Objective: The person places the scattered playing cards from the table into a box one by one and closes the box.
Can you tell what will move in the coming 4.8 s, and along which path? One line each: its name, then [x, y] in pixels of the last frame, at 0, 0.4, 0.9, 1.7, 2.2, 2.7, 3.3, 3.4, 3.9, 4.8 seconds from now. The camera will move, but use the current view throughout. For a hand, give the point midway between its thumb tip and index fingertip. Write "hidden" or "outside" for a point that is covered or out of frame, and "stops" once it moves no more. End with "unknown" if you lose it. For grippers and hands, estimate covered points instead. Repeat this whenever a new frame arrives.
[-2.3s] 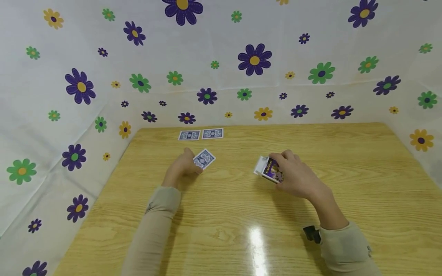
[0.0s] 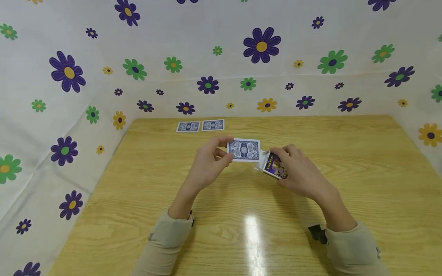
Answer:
blue-backed playing card: [244, 150] [246, 156] [245, 157] [245, 158] [247, 160] [252, 161] [256, 162] stops
left hand: [226, 147] [227, 151] [227, 152] [226, 152] [228, 151] [233, 154] [238, 157] [239, 158] [240, 159] [242, 161]

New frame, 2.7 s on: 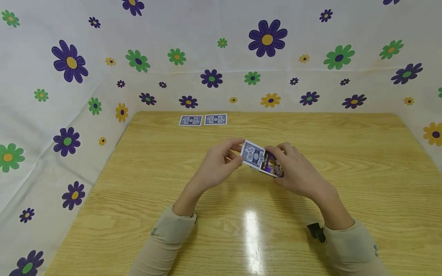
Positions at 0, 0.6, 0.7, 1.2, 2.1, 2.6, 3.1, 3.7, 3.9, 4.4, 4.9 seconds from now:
left hand: [236, 149] [241, 152] [242, 153] [243, 154] [245, 156] [252, 161] [254, 164] [246, 155] [230, 142] [194, 130] [191, 130]

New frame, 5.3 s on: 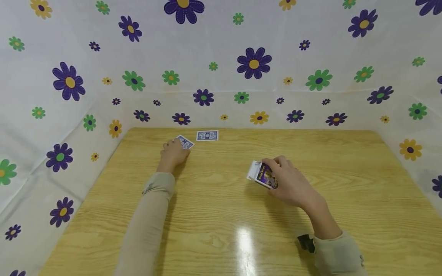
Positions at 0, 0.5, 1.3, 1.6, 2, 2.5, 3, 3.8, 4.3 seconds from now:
blue-backed playing card: [183, 143] [182, 151] [193, 174] [195, 179] [207, 171] [238, 162] [241, 164] [252, 169] [255, 171]
left hand: [180, 146] [176, 154] [185, 171] [186, 175] [197, 162] [224, 158] [225, 160] [238, 166] [245, 172]

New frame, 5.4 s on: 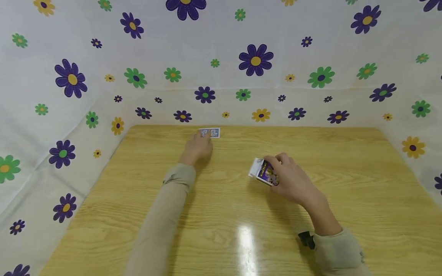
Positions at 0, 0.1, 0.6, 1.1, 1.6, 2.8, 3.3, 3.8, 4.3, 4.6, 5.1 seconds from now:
blue-backed playing card: [209, 133] [209, 133] [207, 143] [208, 154] [208, 158] [240, 165] [245, 166] [253, 164] hidden hidden hidden
purple playing card box: [269, 174] [269, 173] [269, 175] [269, 175] [267, 175] [266, 175] [265, 176] [264, 171] [268, 166] [268, 165] [257, 170]
left hand: [205, 137] [205, 139] [200, 146] [199, 153] [198, 157] [225, 159] [232, 158] [245, 163] [246, 163] [248, 162] [238, 155]
right hand: [257, 170] [258, 170] [257, 171] [257, 171] [257, 172] [254, 173] [254, 173] [253, 169] [256, 162] [254, 162] [246, 157]

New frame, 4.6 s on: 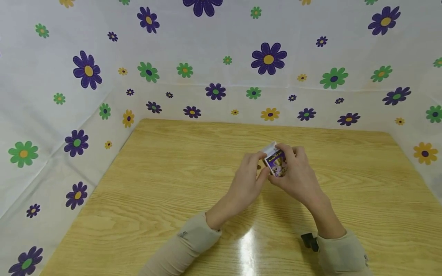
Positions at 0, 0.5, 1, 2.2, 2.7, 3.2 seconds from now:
purple playing card box: [277, 164] [266, 168] [263, 174] [266, 176] [264, 173] hidden
left hand: [258, 160] [248, 152] stops
right hand: [263, 160] [256, 155] [265, 149] [266, 153] [262, 155] unknown

